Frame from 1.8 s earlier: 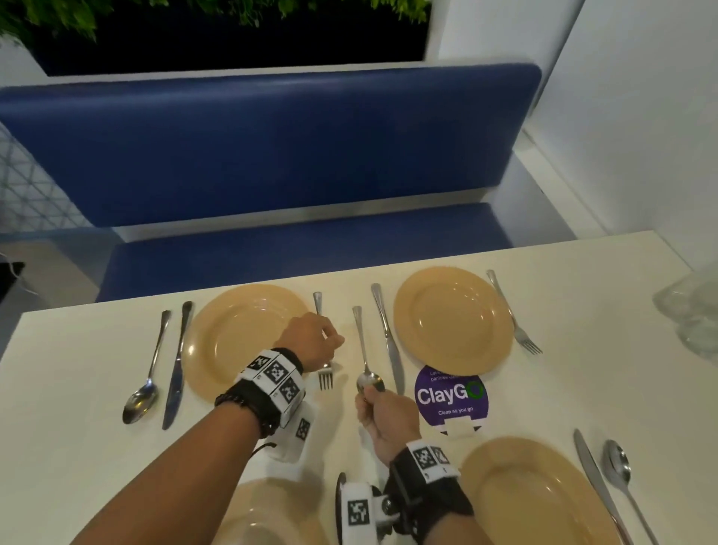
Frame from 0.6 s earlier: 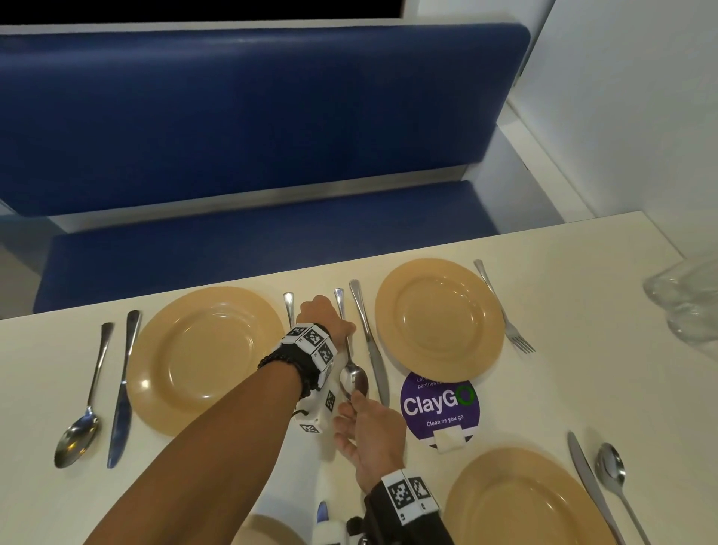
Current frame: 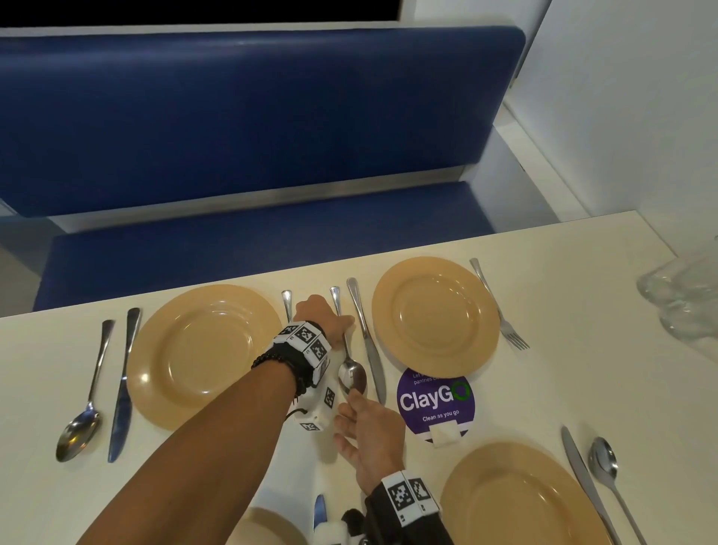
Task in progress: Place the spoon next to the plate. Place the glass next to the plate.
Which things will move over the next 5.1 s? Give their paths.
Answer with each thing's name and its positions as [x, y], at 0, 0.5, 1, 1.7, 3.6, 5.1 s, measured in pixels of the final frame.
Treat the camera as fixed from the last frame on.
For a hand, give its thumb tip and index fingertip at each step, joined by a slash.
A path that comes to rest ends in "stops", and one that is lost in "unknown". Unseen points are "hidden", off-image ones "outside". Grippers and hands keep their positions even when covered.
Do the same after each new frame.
clear drinking glass: hidden hidden outside outside [478, 450] [97, 488]
clear drinking glass: hidden hidden outside outside [683, 456] [290, 471]
left hand: [350, 320]/[333, 330] [438, 411]/[405, 424] [649, 505]/[615, 521] outside/[705, 428] [511, 446]/[457, 383] [142, 510]/[104, 437]
right hand: [347, 396]/[339, 405] [392, 452]/[379, 467] outside outside [705, 456]/[717, 425] [238, 532]/[282, 440]

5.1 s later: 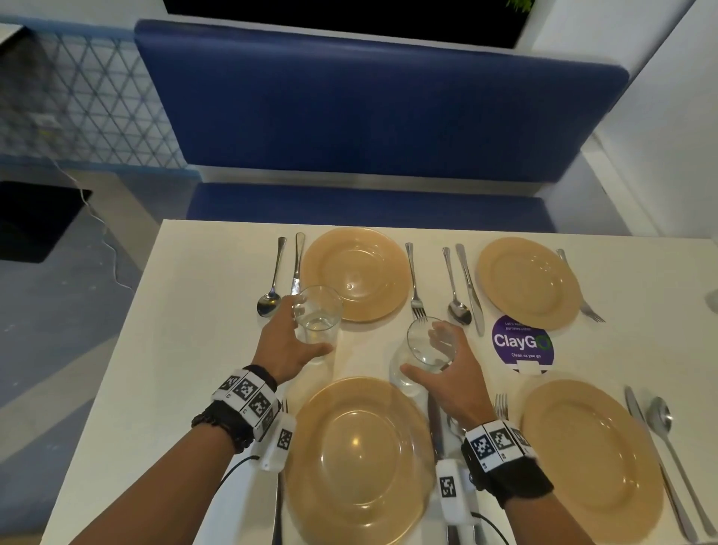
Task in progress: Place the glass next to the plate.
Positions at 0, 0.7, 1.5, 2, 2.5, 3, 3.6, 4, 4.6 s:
clear drinking glass: outside outside outside outside outside outside outside [585, 308] [508, 324]
left hand: [332, 348]/[307, 300] [331, 344]/[309, 301] [563, 379]/[506, 401] outside outside outside outside [647, 311]/[604, 280] [555, 335]/[517, 302]
right hand: [403, 370]/[431, 324] [408, 382]/[434, 332] [540, 358]/[550, 396] outside outside outside outside outside outside

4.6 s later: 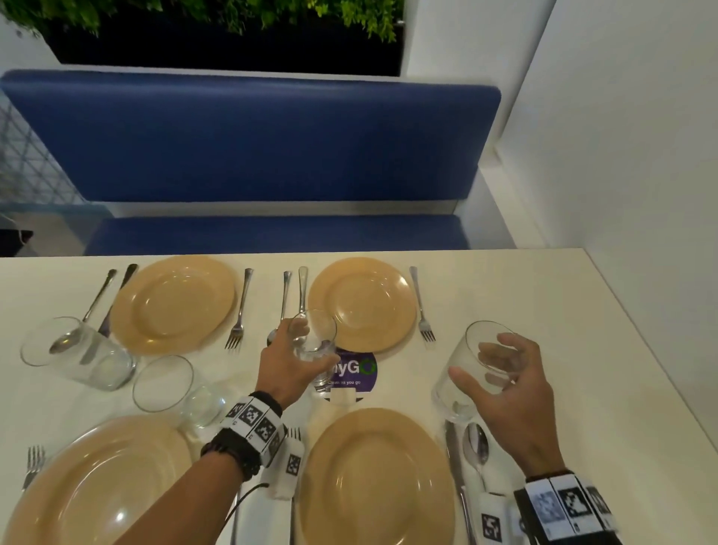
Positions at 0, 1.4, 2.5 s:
clear drinking glass: [476, 371] [436, 382] [437, 385]
left hand: [339, 360]/[309, 326] [340, 371]/[308, 330] [333, 379]/[304, 334]
right hand: [454, 374]/[494, 338] [411, 401]/[441, 357] [416, 409]/[444, 365]

